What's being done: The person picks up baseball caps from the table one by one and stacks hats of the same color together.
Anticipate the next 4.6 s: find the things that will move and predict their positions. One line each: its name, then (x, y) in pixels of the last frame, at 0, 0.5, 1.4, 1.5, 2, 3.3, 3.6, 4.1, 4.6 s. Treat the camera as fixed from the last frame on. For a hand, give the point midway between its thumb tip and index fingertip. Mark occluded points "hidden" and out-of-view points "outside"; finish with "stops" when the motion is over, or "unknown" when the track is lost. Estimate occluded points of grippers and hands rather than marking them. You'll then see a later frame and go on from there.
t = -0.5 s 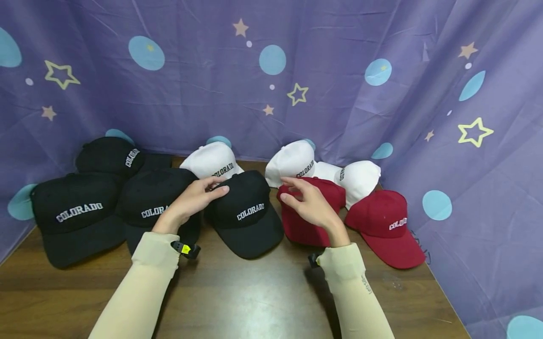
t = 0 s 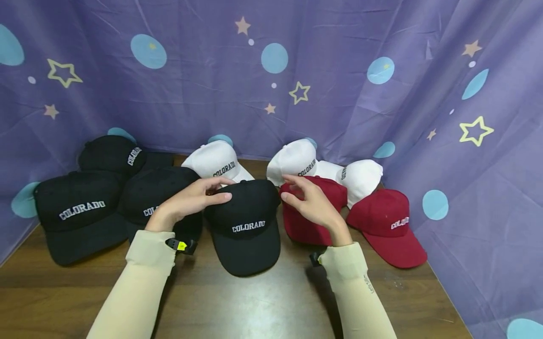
black Colorado baseball cap: (244, 224) (249, 237) (250, 246) stops
black Colorado baseball cap: (151, 203) (151, 203) (151, 203) (151, 203) (151, 203) (151, 203) (151, 203) (163, 209) (167, 214)
left hand: (227, 190) (234, 199) (231, 208) (233, 208) (238, 206) (161, 163) (140, 163) (138, 171) (142, 178)
right hand: (276, 187) (268, 195) (264, 210) (267, 210) (271, 210) (269, 195) (262, 194) (253, 201) (252, 203)

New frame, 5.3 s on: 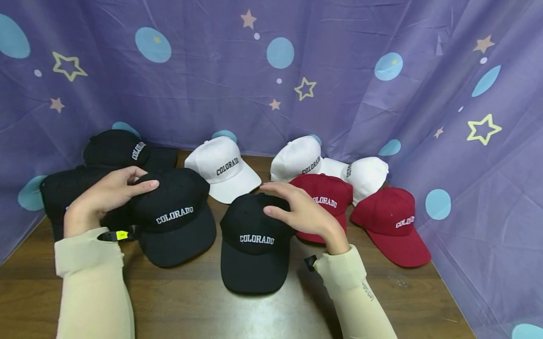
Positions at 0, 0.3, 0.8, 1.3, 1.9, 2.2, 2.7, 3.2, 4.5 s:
black Colorado baseball cap: (171, 215) (174, 207) (181, 199) (208, 218) (245, 234) (249, 238) (256, 248) (259, 247) (255, 239)
left hand: (147, 180) (156, 173) (161, 172) (183, 183) (230, 197) (236, 200) (237, 211) (241, 207) (231, 200)
right hand: (256, 200) (258, 199) (261, 191) (264, 184) (262, 196) (269, 202) (273, 206) (274, 206) (275, 199)

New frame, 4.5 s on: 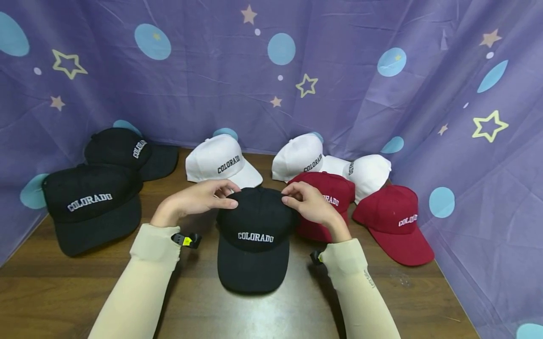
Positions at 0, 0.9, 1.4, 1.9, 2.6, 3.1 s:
left hand: (232, 198) (228, 198) (228, 198) (231, 197) (224, 189) (198, 169)
right hand: (276, 197) (280, 198) (280, 200) (282, 199) (285, 194) (283, 186)

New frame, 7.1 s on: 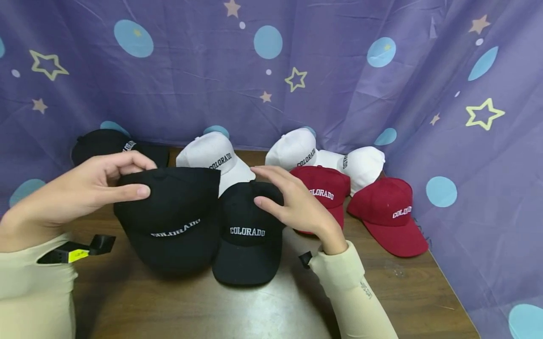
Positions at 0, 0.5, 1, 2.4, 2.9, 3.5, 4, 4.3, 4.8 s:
black Colorado baseball cap: (170, 219) (210, 240) (233, 243) (245, 238) (247, 235) stops
left hand: (146, 184) (193, 201) (219, 204) (219, 201) (221, 196) stops
right hand: (247, 185) (245, 187) (252, 203) (271, 202) (272, 197) stops

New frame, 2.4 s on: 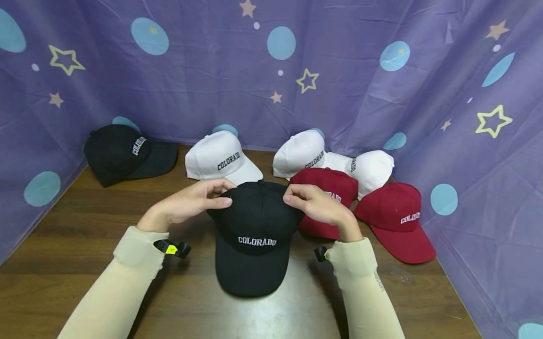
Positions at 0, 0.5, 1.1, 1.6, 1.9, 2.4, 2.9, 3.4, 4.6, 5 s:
left hand: (228, 200) (230, 194) (229, 193) (229, 193) (228, 194) (228, 193) (227, 193) (226, 194) (142, 153) (109, 152)
right hand: (279, 203) (281, 197) (278, 196) (276, 195) (276, 195) (278, 198) (280, 200) (283, 203) (277, 187) (264, 189)

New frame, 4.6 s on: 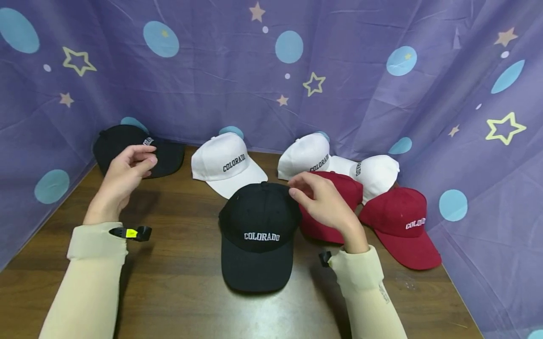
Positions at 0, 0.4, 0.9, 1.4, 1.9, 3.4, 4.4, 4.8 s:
black Colorado baseball cap: (134, 146) (134, 146) (134, 146) (136, 153) (144, 158) hidden (185, 176) (215, 201)
left hand: (151, 153) (118, 152) (97, 161) (98, 165) (105, 167) unknown
right hand: (283, 189) (270, 191) (263, 194) (259, 199) (250, 203) (251, 205) (262, 190) (265, 185)

